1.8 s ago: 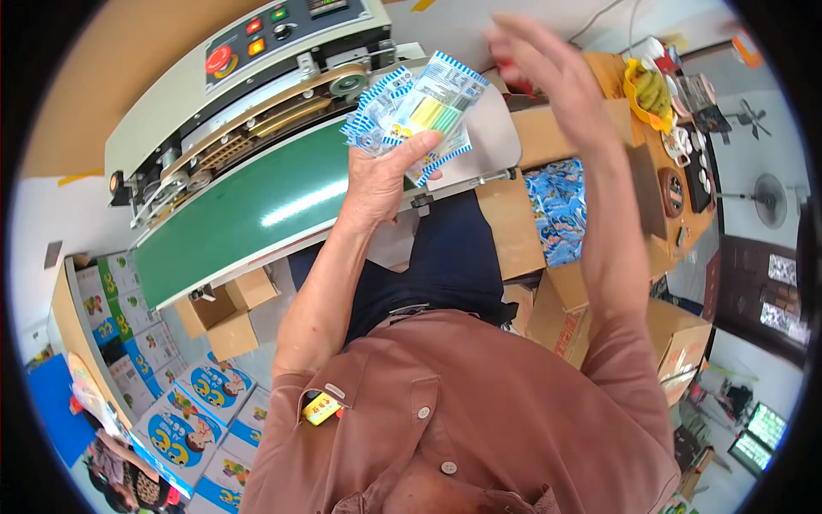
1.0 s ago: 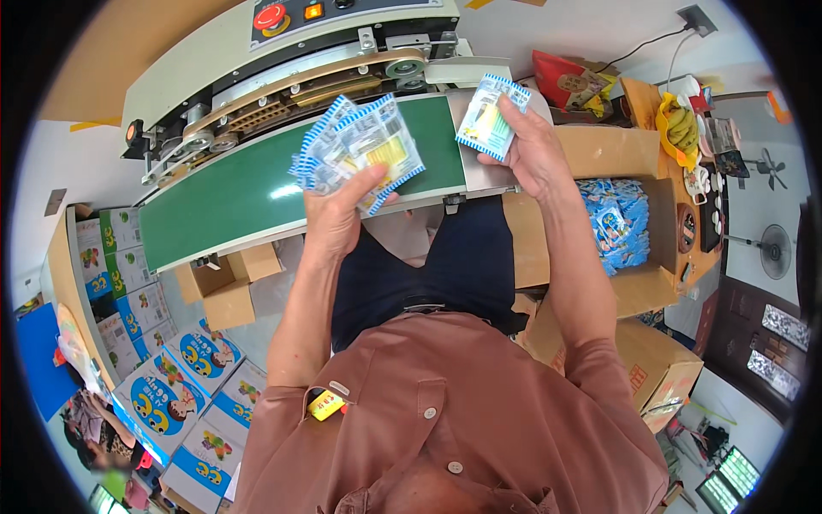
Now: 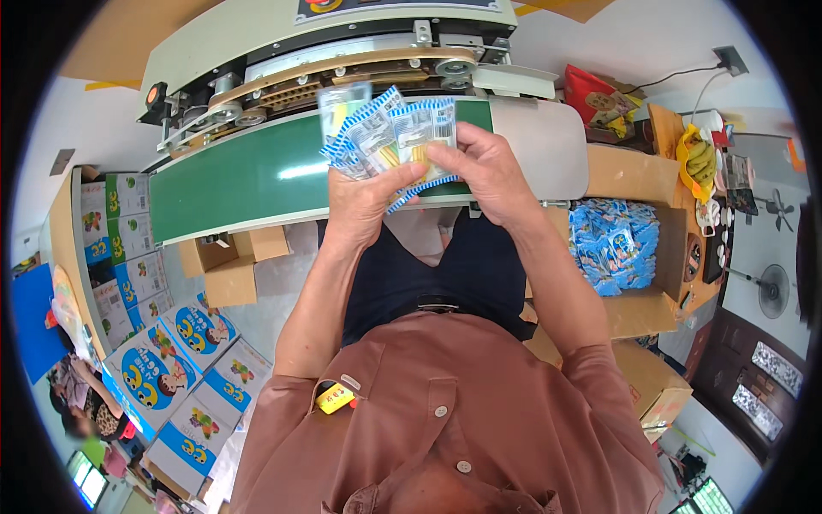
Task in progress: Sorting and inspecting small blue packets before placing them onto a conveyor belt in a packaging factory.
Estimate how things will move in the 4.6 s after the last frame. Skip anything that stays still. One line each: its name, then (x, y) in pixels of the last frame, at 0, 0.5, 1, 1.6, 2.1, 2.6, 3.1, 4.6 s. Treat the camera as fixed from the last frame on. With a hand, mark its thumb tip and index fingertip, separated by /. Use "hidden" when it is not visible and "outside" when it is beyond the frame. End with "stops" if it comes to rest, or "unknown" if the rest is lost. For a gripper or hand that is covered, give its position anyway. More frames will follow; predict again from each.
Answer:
bunch of blue striped packets: (379, 144) (375, 144) (392, 141) (384, 131) (400, 130) (384, 135) hidden hidden
small blue candy packet: (426, 139) (485, 111) (378, 97) (378, 97) (378, 97) hidden hidden hidden
small blue candy packet: hidden (399, 134) (437, 138) (461, 109) (330, 120) (330, 120) (330, 120) hidden
small blue candy packet: hidden hidden hidden (426, 134) (498, 116) (431, 109) (302, 125) hidden
small blue candy packet: hidden hidden hidden hidden hidden (391, 132) (482, 128) (250, 139)
small blue candy packet: hidden hidden hidden hidden hidden hidden (425, 135) (471, 105)
left hand: (421, 164)/(402, 130) (415, 161)/(403, 131) (430, 158)/(421, 132) (419, 145)/(413, 122) (432, 148)/(432, 127) (409, 148)/(417, 132) (434, 150)/(447, 146) (439, 171)/(449, 172)
right hand: (437, 144)/(425, 131) (489, 110)/(480, 106) (454, 133)/(435, 134) (468, 97)/(453, 100) (497, 112)/(484, 109) (442, 97)/(427, 102) (487, 127)/(466, 122) (476, 103)/(464, 103)

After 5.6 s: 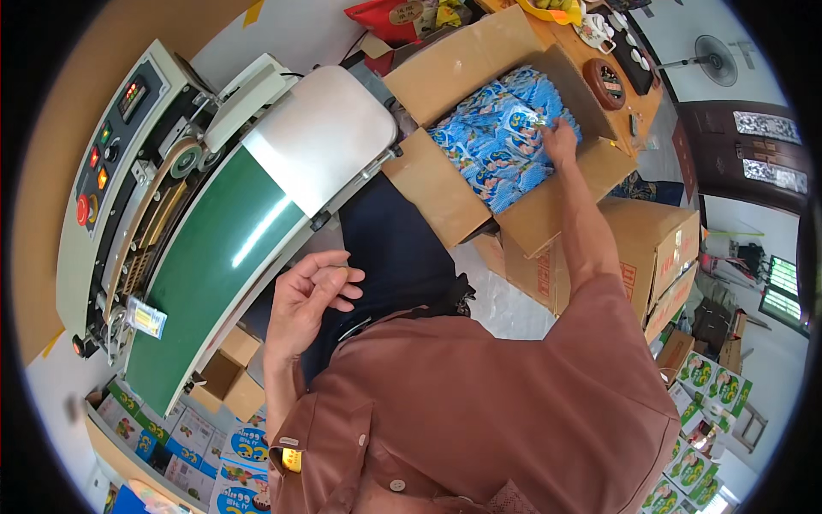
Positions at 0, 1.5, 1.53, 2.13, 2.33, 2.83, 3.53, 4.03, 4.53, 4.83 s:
small blue candy packet: hidden hidden hidden (232, 202) (240, 194) (234, 163) (156, 273) stops
small blue candy packet: hidden hidden hidden hidden hidden (185, 260) (192, 223) (186, 203) (127, 368) (127, 368)
small blue candy packet: hidden (388, 173) (371, 175) (209, 236) (202, 236) (185, 263) (192, 239) (198, 252) (213, 227) (230, 162)
left hand: (336, 272)/(345, 256) (410, 190)/(393, 161) (404, 204)/(392, 182) (244, 221)/(246, 194) (241, 218)/(241, 196) (201, 243)/(210, 224) (225, 221)/(229, 208) (214, 243)/(230, 229) (242, 233)/(260, 217) (254, 252)/(274, 237)
right hand: (536, 126)/(551, 117) (444, 146)/(394, 128) (419, 158)/(364, 144) (246, 209)/(245, 199) (250, 196)/(247, 190) (239, 159)/(242, 151) (229, 199)/(226, 201) (222, 170)/(227, 171) (229, 226)/(229, 223) (242, 147)/(245, 150)

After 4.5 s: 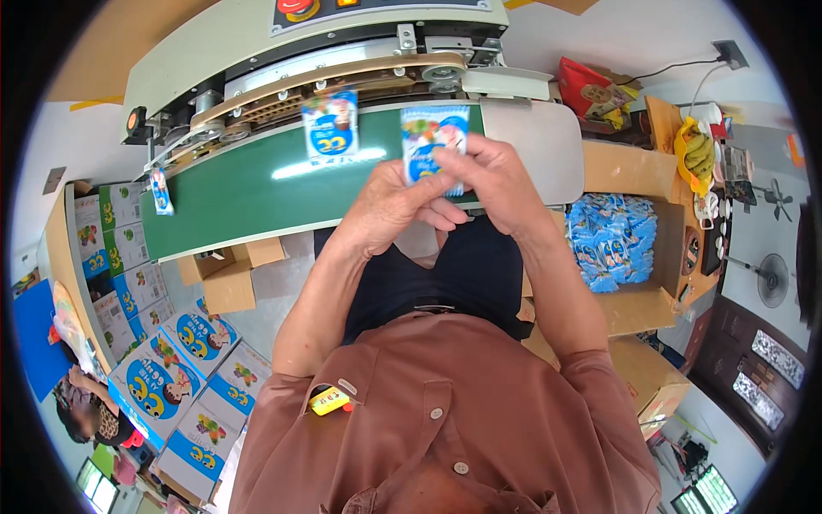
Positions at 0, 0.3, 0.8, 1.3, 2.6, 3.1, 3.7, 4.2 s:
small blue candy packet: (434, 148) (481, 115) (374, 119) (374, 119) hidden hidden hidden hidden
thick bunch of blue packets: hidden hidden hidden hidden (594, 275) (620, 279) (558, 150) (560, 159)
left hand: (449, 174)/(458, 173) (444, 197)/(452, 197) (433, 236)/(444, 231) (486, 272)/(490, 263) (507, 278)/(506, 270) (584, 302)/(608, 240) (562, 179)/(543, 118) (548, 183)/(547, 119)
right hand: (439, 158)/(427, 153) (487, 111)/(475, 111) (435, 122)/(427, 123) (610, 284)/(609, 262) (609, 278)/(599, 262) (641, 290)/(633, 271) (592, 161)/(580, 123) (564, 182)/(568, 137)

